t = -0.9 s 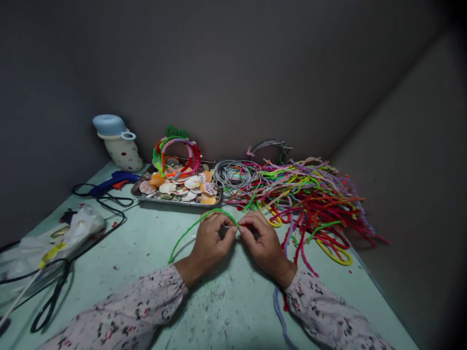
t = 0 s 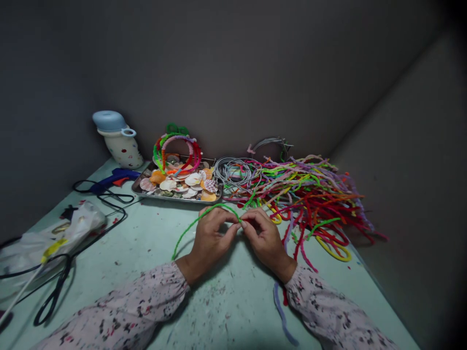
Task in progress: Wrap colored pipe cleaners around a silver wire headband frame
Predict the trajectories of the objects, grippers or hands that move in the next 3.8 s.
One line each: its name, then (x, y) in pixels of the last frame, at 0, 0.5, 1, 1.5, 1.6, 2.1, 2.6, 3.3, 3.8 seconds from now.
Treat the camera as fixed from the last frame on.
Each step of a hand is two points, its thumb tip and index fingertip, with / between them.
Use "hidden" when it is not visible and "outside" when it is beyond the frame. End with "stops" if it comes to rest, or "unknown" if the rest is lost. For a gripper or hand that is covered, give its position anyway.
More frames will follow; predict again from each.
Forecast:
green pipe cleaner: (202, 215) (203, 214) (203, 215) (203, 215) (203, 215) (203, 216) (206, 206) (206, 198) (211, 201)

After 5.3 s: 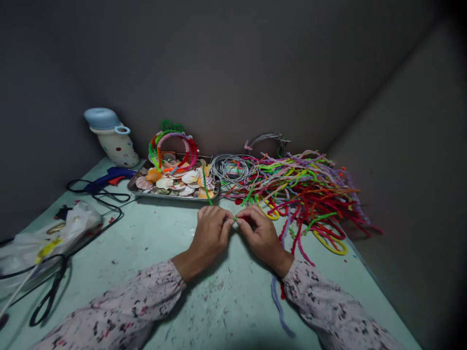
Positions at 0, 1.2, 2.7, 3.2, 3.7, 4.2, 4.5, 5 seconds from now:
green pipe cleaner: (209, 198) (214, 199) (216, 195) (220, 200) (216, 204) (218, 214) (267, 269) (207, 236)
silver wire headband frame: hidden hidden (230, 212) (231, 207) (235, 199) (236, 197) (235, 198) (232, 210)
left hand: (232, 219)/(233, 222) (232, 219)/(232, 224) (231, 219)/(229, 212) (235, 224)/(236, 222) (238, 235)/(244, 230) (245, 247)/(252, 238) (237, 240)/(257, 219) (227, 217)/(234, 209)
right hand: (239, 219)/(237, 220) (239, 220)/(236, 220) (245, 215)/(240, 214) (250, 211)/(246, 209) (253, 209)/(250, 206) (257, 207)/(254, 205) (256, 208)/(253, 205) (245, 215)/(240, 213)

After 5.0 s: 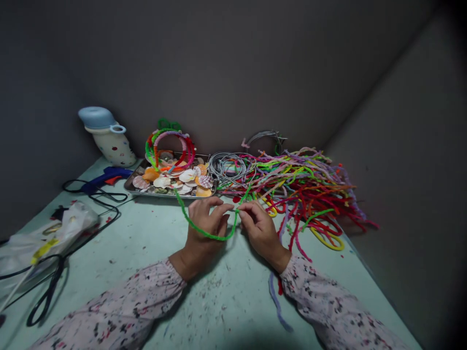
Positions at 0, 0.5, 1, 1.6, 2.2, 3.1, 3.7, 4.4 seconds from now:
green pipe cleaner: (204, 233) (197, 243) (195, 250) (200, 246) (204, 234) (199, 212) (198, 206) (198, 205)
silver wire headband frame: (230, 208) (226, 214) (226, 216) (226, 216) (226, 217) hidden hidden hidden
left hand: (224, 215)/(231, 206) (231, 215)/(230, 212) (232, 216)/(230, 214) (231, 218)/(231, 216) (233, 217)/(232, 219) (233, 218)/(233, 218) (232, 218)/(229, 223) (231, 216)/(228, 223)

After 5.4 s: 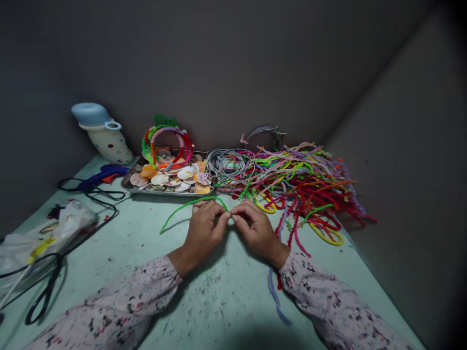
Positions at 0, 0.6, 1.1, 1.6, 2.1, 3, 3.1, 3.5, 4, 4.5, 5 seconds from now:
green pipe cleaner: (196, 200) (197, 198) (197, 199) (197, 199) (197, 197) (199, 196) (199, 196) (191, 207) (186, 203) (187, 205) (200, 197)
left hand: (228, 212)/(226, 221) (228, 213)/(226, 221) (228, 212)/(226, 222) (227, 212)/(226, 221) (227, 211)/(225, 222) (230, 213)/(233, 210) (230, 213)/(233, 210) (230, 213)/(233, 210) (230, 213)/(231, 211) stops

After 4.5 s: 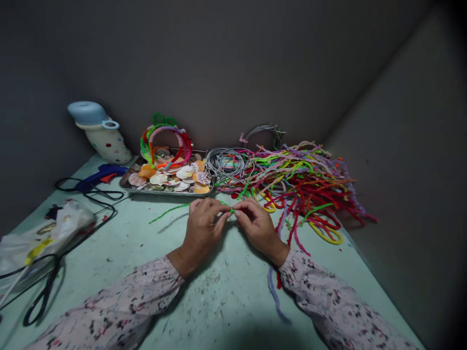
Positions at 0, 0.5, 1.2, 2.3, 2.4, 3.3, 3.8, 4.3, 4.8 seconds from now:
green pipe cleaner: (186, 204) (199, 196) (201, 197) (204, 195) (204, 195) (204, 195) (204, 195) (208, 190) (214, 193)
right hand: (238, 211)/(233, 210) (237, 212)/(233, 212) (237, 212)/(233, 212) (236, 213)/(232, 213) (236, 212)/(233, 212) (235, 213)/(232, 213) (236, 213)/(232, 213) (239, 210)/(234, 206) (244, 204)/(240, 201)

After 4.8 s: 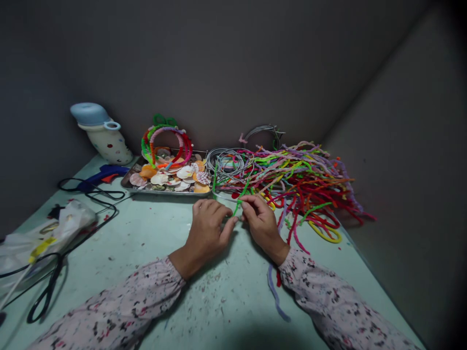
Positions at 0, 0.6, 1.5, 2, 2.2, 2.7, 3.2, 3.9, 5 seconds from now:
green pipe cleaner: (215, 193) (210, 205) (214, 213) (205, 218) (203, 219) (206, 215) (205, 215) (200, 216) (203, 214)
silver wire headband frame: (227, 199) (230, 190) (229, 190) (226, 198) (223, 199) (221, 198) (217, 200) stops
left hand: (235, 218)/(233, 218) (239, 231)/(241, 228) (229, 219)/(240, 205) (229, 213)/(236, 206) (227, 212)/(236, 207) (230, 210)/(234, 210) (233, 209)/(231, 216) (232, 209)/(229, 219) (229, 210)/(224, 213)
right hand: (244, 203)/(240, 201) (250, 199)/(246, 196) (248, 200)/(245, 198) (243, 204)/(240, 202) (241, 206)/(238, 203) (240, 207)/(236, 205) (237, 209)/(233, 210) stops

